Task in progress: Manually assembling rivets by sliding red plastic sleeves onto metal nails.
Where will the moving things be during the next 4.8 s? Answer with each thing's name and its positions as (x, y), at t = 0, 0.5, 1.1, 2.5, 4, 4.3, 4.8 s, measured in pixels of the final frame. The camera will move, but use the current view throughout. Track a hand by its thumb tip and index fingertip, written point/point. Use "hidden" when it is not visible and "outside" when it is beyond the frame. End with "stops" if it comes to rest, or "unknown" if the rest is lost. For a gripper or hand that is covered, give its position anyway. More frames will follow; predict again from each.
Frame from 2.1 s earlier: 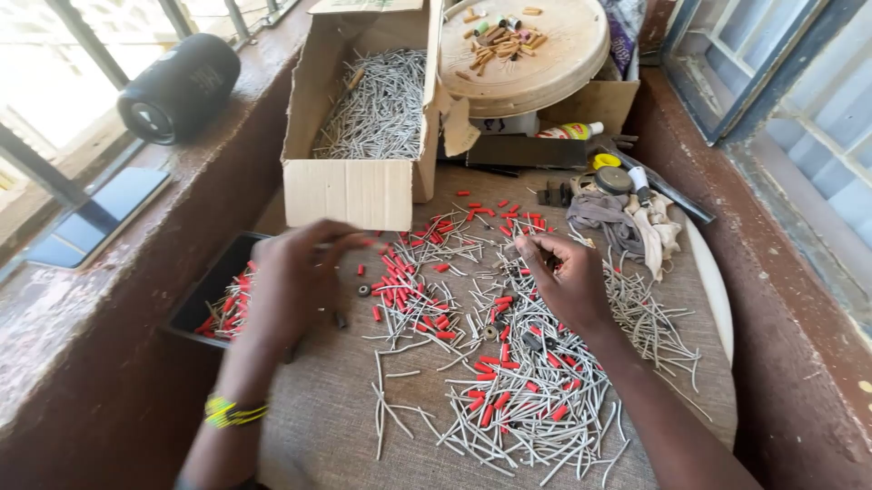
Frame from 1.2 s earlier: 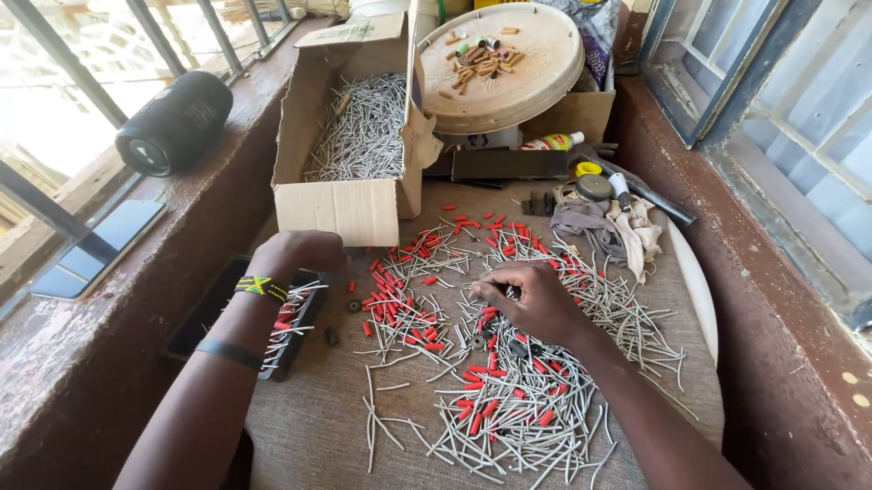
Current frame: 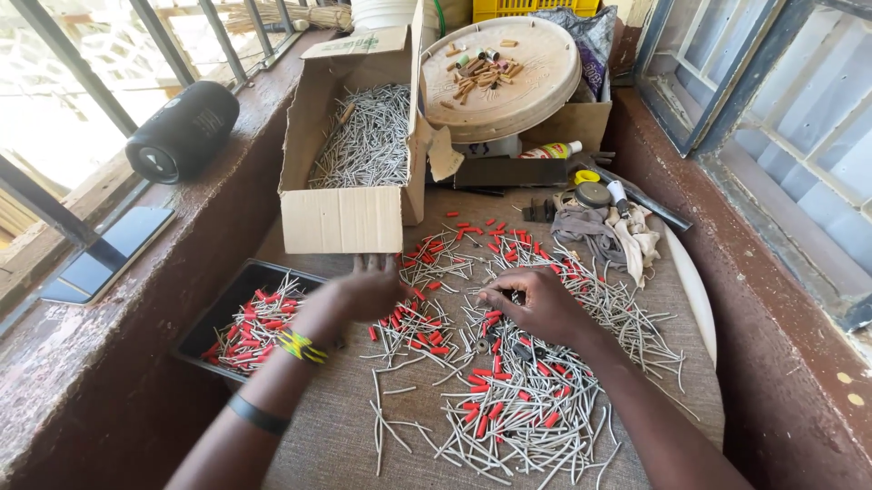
left hand: (393, 299)/(390, 287) (446, 297)/(434, 269) (494, 314)/(463, 277) (439, 245)/(454, 237) (435, 224)/(435, 256) (442, 232)/(438, 258) (442, 226)/(448, 226)
right hand: (486, 292)/(484, 301) (483, 294)/(478, 302) (514, 268)/(507, 277) (577, 316)/(567, 290) (498, 272)/(489, 264) (530, 304)/(516, 282) (531, 262)/(516, 233)

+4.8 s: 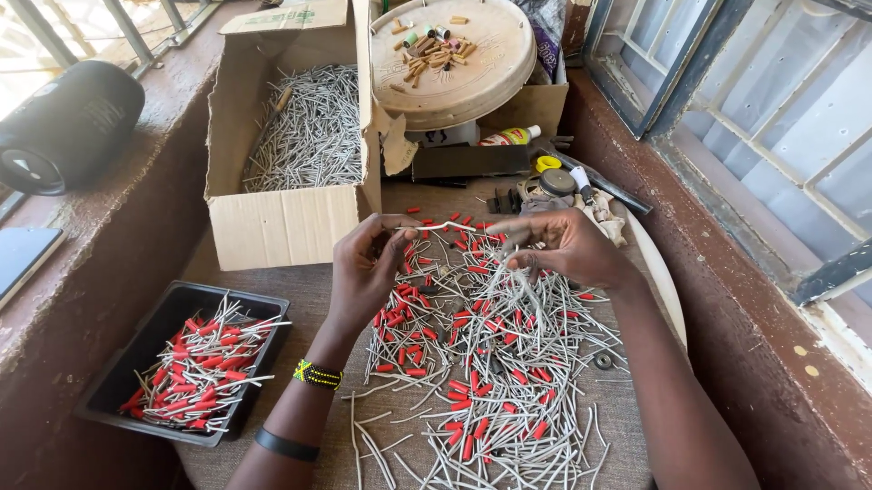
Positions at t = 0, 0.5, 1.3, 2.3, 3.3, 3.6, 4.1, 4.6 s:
bent grey metal nail: (444, 226) (434, 208) (460, 248) (451, 255) (446, 273) hidden hidden hidden
red plastic sleeve: hidden hidden hidden hidden hidden hidden (444, 272) (435, 256)
left hand: (410, 231)/(417, 230) (412, 232)/(414, 232) (461, 265)/(458, 261) (434, 297)/(437, 296) (429, 303)/(426, 296) (437, 284)/(440, 277) (439, 275)/(450, 247) (436, 264)/(440, 247)
right hand: (510, 265)/(491, 232) (478, 281)/(457, 268) (467, 235)/(459, 225) (471, 258)/(465, 246) (470, 281)/(464, 268) (501, 312)/(492, 300) (503, 241)/(485, 179) (489, 247)/(491, 236)

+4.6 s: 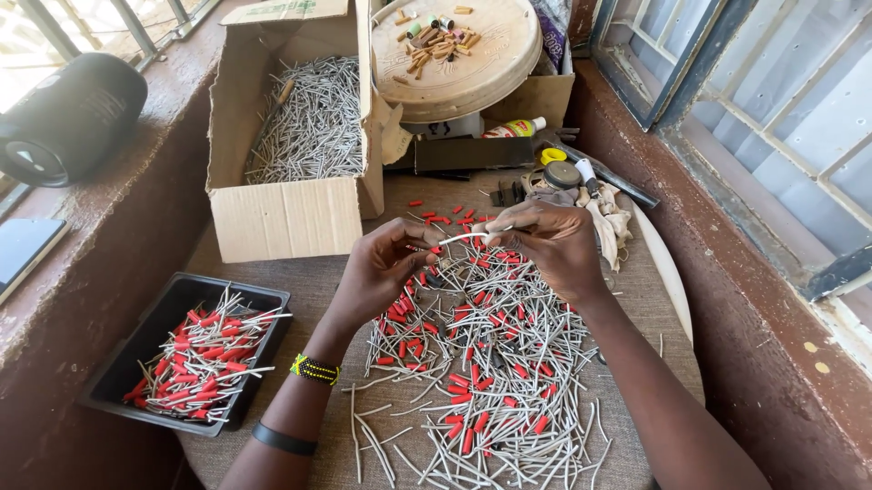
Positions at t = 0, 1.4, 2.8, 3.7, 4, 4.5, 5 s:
right hand: (490, 240)/(492, 229) (498, 307)/(496, 308) (500, 239)/(490, 235) (481, 246)/(485, 234) (481, 255)/(484, 249) (489, 252)/(475, 249) (480, 249)/(473, 245)

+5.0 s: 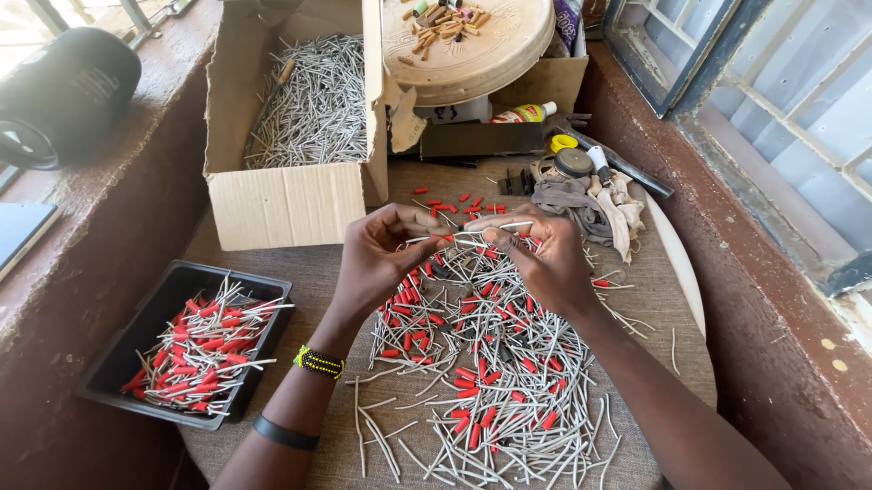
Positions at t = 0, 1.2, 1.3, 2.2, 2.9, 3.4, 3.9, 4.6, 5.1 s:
red plastic sleeve: (447, 237) (450, 249) (450, 247) (450, 250) (451, 251) (456, 252) (449, 247) (377, 259) (314, 270)
small bunch of grey metal nails: (466, 237) (458, 250) (458, 248) (454, 251) (455, 255) (462, 254) (454, 252) (460, 259) (309, 270)
left hand: (449, 249)/(439, 224) (451, 259)/(439, 209) (452, 257)/(440, 208) (458, 262)/(444, 205) (456, 259)/(442, 202) (464, 263)/(447, 205) (456, 254)/(448, 228) (454, 257)/(448, 233) (444, 255)/(440, 253)
right hand: (490, 239)/(482, 235) (479, 243)/(471, 235) (477, 246)/(467, 239) (482, 252)/(467, 255) (477, 262)/(461, 261) (486, 262)/(466, 261) (476, 270)/(457, 261) (480, 265)/(448, 212) (344, 276)/(332, 263)

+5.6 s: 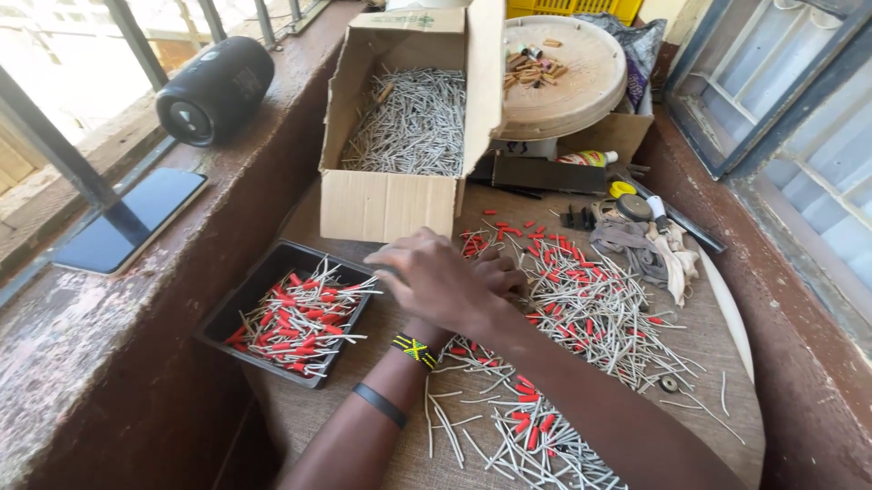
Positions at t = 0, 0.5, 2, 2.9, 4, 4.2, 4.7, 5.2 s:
left hand: (520, 299)/(517, 291) (520, 254)/(511, 244) (503, 220)/(499, 214) (505, 225)/(500, 221) (535, 243)/(525, 236) (520, 234)/(509, 227) (506, 223)/(499, 222) (513, 224)/(503, 222)
right hand: (374, 273)/(367, 262) (562, 267)/(553, 256) (552, 249)/(546, 234) (541, 286)/(537, 277) (551, 256)/(549, 235) (548, 247)/(533, 231) (564, 285)/(559, 281) (559, 248)/(554, 240)

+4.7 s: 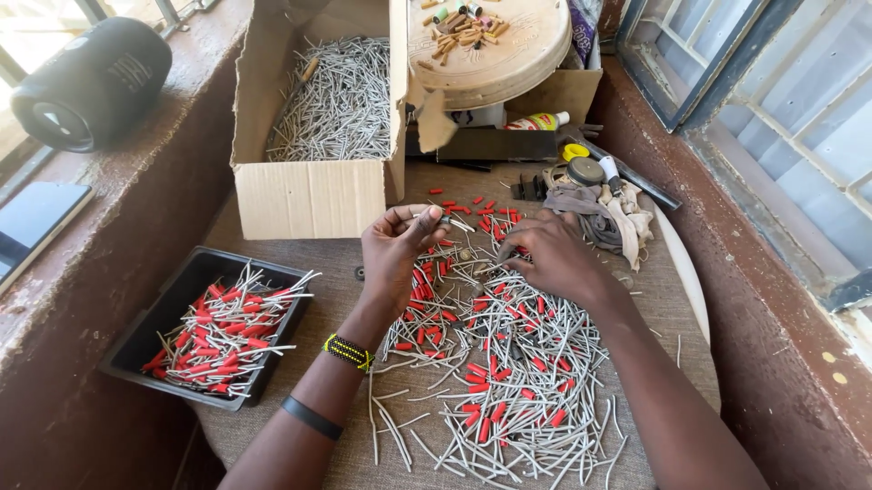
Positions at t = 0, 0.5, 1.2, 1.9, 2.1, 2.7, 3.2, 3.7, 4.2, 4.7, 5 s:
small bunch of grey metal nails: (456, 222) (462, 227) (461, 226) (467, 228) (465, 232) (465, 229) (470, 229) (460, 227) (454, 229) (454, 223) (439, 218)
left hand: (438, 211)/(433, 210) (444, 211)/(436, 210) (443, 213)/(433, 209) (447, 215)/(436, 208) (455, 226)/(443, 211) (438, 217)/(433, 207) (442, 216)/(434, 204) (444, 218)/(429, 198) (442, 216)/(428, 195) (452, 218)/(431, 193) (431, 211)/(405, 184)
right hand: (511, 269)/(506, 265) (494, 234)/(488, 226) (516, 279)/(514, 280) (490, 232)/(488, 226) (479, 232)/(474, 227) (521, 273)/(516, 272) (505, 235)/(500, 227) (489, 234)/(483, 228) (482, 239)/(481, 235) (476, 236)/(477, 227) (472, 238)/(474, 212)

